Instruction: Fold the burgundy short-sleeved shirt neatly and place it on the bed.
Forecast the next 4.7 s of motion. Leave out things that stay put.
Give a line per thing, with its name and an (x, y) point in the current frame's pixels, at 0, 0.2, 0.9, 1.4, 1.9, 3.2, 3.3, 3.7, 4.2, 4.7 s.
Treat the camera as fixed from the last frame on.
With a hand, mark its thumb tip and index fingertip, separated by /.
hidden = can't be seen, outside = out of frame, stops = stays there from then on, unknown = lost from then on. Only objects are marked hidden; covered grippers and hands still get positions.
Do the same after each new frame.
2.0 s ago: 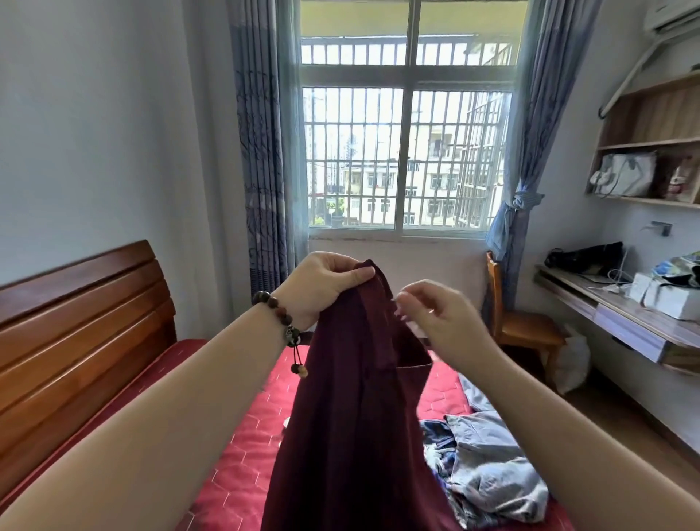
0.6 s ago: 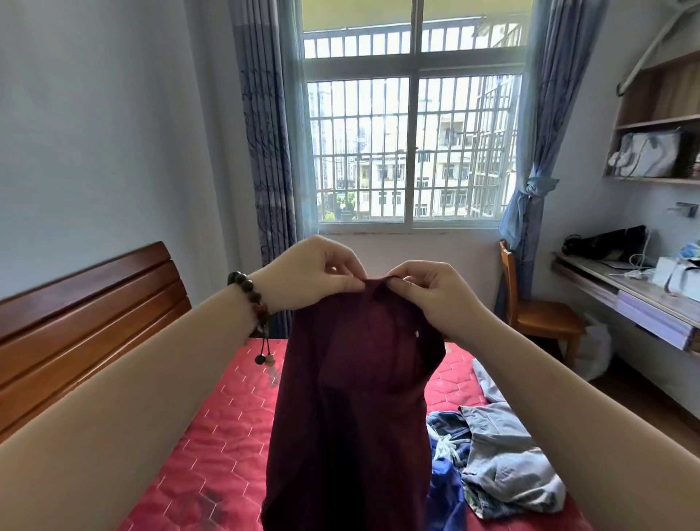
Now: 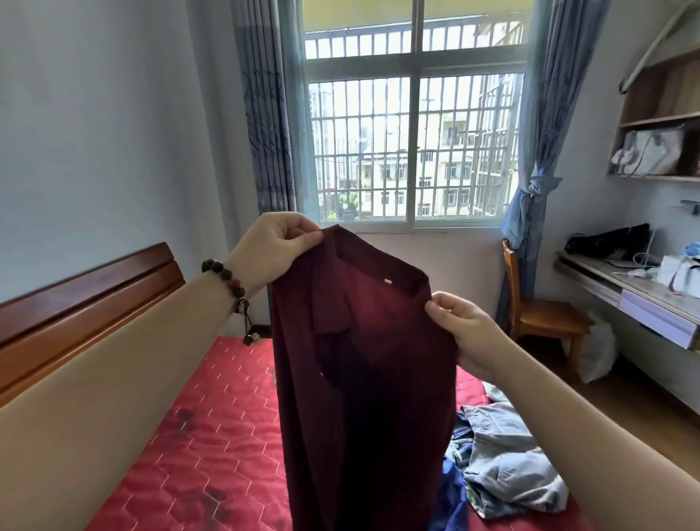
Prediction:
burgundy short-sleeved shirt: (366, 400) (372, 406) (357, 409) (343, 415) (343, 412) (341, 391) (340, 386) (333, 402) (216, 518) outside
left hand: (321, 234)/(323, 241) (305, 249)/(302, 262) (320, 279)/(301, 292) (385, 288)/(365, 280) (374, 292)/(365, 288) (290, 378)/(289, 382) (291, 395)/(291, 397) (253, 422)/(256, 423) (55, 457)/(35, 469) outside
right hand: (423, 308)/(420, 312) (418, 276)/(419, 284) (394, 276)/(407, 283) (367, 268)/(354, 273) (365, 295)/(366, 277) (376, 238)/(360, 241) (370, 233)/(354, 234) (375, 245)/(365, 243) (373, 341)/(377, 336) (291, 452)/(285, 435)

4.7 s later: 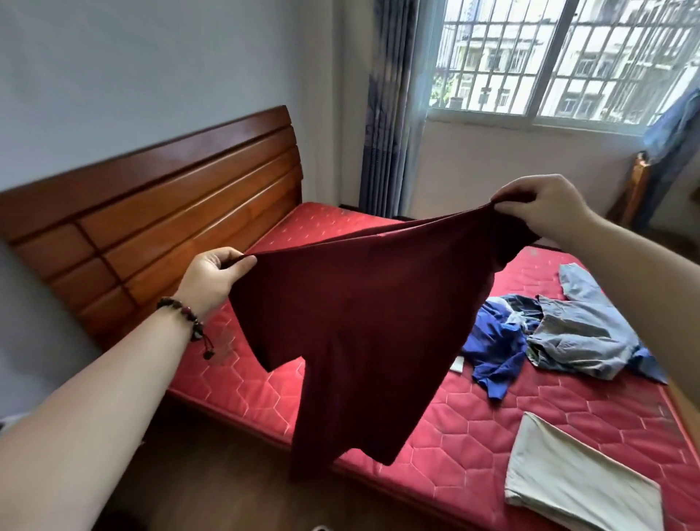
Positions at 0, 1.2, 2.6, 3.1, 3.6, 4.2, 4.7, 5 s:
burgundy short-sleeved shirt: (366, 323) (340, 334) (342, 332) (349, 338) (344, 339) (341, 347) (341, 351) (340, 357)
left hand: (256, 257)/(253, 266) (286, 298)/(286, 301) (323, 294)/(317, 291) (342, 309)/(337, 300) (332, 333)/(330, 323) (333, 364)/(328, 349) (333, 392)/(333, 381) (330, 413)/(321, 391)
right hand: (496, 208)/(491, 199) (369, 279)/(369, 278) (345, 294)/(347, 284) (361, 296)/(366, 288) (349, 331)/(353, 320) (344, 363)/(355, 352) (338, 391)/(342, 379) (346, 415)/(359, 399)

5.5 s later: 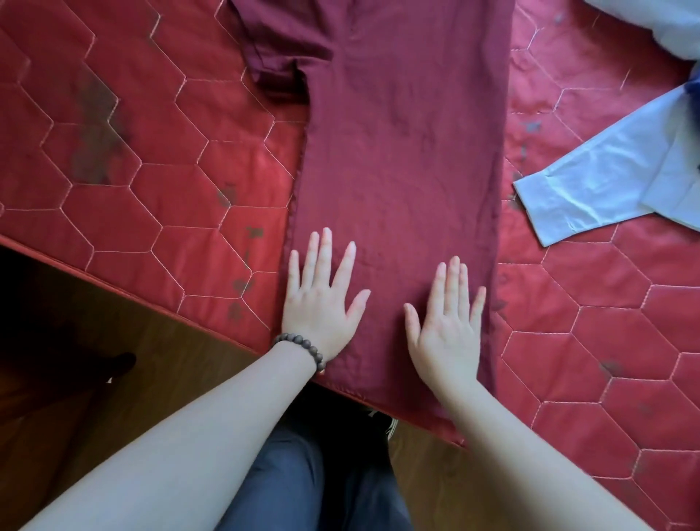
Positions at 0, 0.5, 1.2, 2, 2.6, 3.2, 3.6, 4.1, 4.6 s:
burgundy short-sleeved shirt: (399, 175) (398, 144) (397, 114) (410, 149) (408, 145) (416, 125) (415, 105) (414, 102) (401, 115)
left hand: (365, 288)/(346, 244) (379, 138)/(377, 98) (376, 141)/(369, 94) (356, 153)/(351, 127) (319, 106)/(338, 73) (372, 97)/(362, 69) (380, 109)/(367, 67) (379, 110)/(376, 62) (380, 109)/(376, 62)
right hand: (412, 303)/(446, 268) (392, 138)/(408, 102) (268, 12)/outside (435, 27)/(408, 44) (406, 23)/(420, 24) (357, 46)/(338, 28) (351, 29)/outside (396, 32)/outside (389, 107)/(392, 69)

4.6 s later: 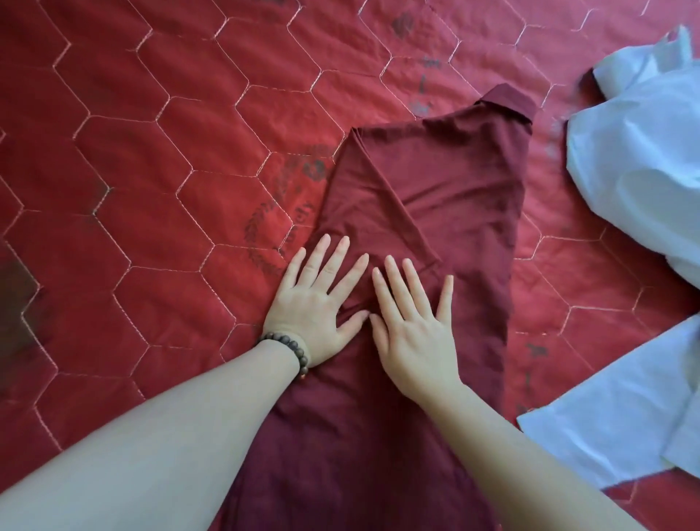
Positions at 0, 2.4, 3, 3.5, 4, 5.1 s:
burgundy short-sleeved shirt: (388, 323) (394, 369) (426, 331) (393, 297) (413, 260) (403, 255)
left hand: (363, 308)/(362, 254) (286, 416)/(274, 416) (260, 259)/(281, 244) (323, 202)/(291, 202) (331, 132)/(332, 138) (291, 310)/(276, 329)
right hand: (375, 313)/(380, 269) (475, 435)/(468, 435) (621, 306)/(618, 278) (479, 220)/(482, 231) (543, 165)/(542, 159) (492, 364)/(490, 376)

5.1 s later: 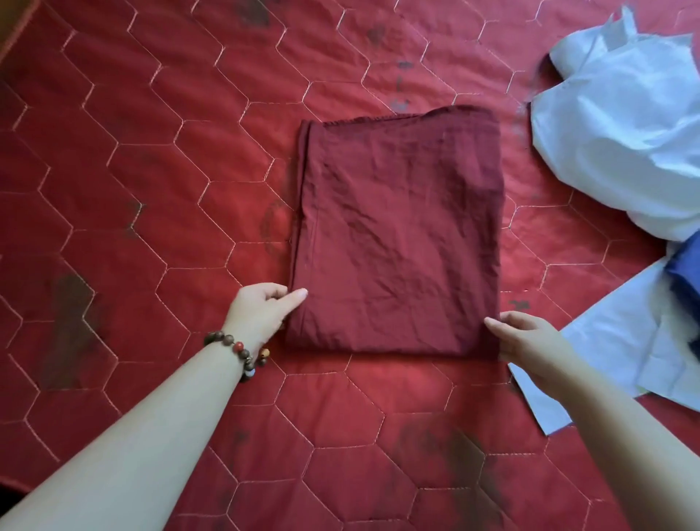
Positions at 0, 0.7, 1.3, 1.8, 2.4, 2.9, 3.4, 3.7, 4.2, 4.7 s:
burgundy short-sleeved shirt: (396, 235) (401, 301) (407, 297) (397, 293) (403, 299) (407, 329) (408, 338) (475, 169) (424, 215) (377, 274)
left hand: (306, 291)/(295, 309) (316, 357)/(316, 364) (398, 300)/(388, 255) (396, 302)/(387, 255) (394, 311)/(376, 265) (456, 273)/(480, 213) (405, 258)/(398, 243) (431, 104)/(422, 81) (332, 267)/(341, 245) (255, 285)/(270, 258)
right hand: (481, 320)/(480, 330) (511, 345)/(520, 331) (442, 273)/(456, 236) (404, 195)/(414, 161) (448, 355)/(459, 314) (471, 305)/(510, 256) (479, 288)/(502, 289) (601, 152)/(632, 151) (487, 311)/(486, 296) (364, 416)/(359, 398)

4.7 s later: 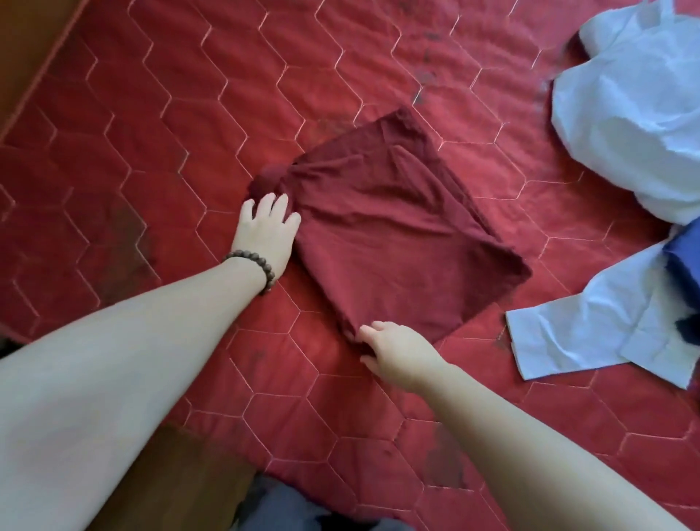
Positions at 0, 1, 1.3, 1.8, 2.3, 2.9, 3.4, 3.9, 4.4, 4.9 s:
burgundy short-sleeved shirt: (388, 230) (381, 275) (385, 275) (385, 278) (387, 281) (387, 250) (385, 257) (384, 260) (384, 261) (385, 266)
left hand: (281, 229)/(295, 209) (318, 272)/(325, 236) (343, 311)/(336, 269) (318, 331)/(321, 295) (306, 302)/(342, 292) (301, 236)/(299, 256) (317, 242)/(313, 227) (353, 253)/(350, 212) (347, 253)/(343, 211) (336, 243)/(329, 213)
right hand: (364, 349)/(361, 336) (424, 334)/(448, 291) (372, 334)/(378, 290) (448, 343)/(447, 310) (469, 348)/(428, 335) (452, 279)/(448, 274) (449, 262)/(465, 241) (375, 259)/(381, 225) (429, 256)/(450, 227) (430, 265)/(468, 237)

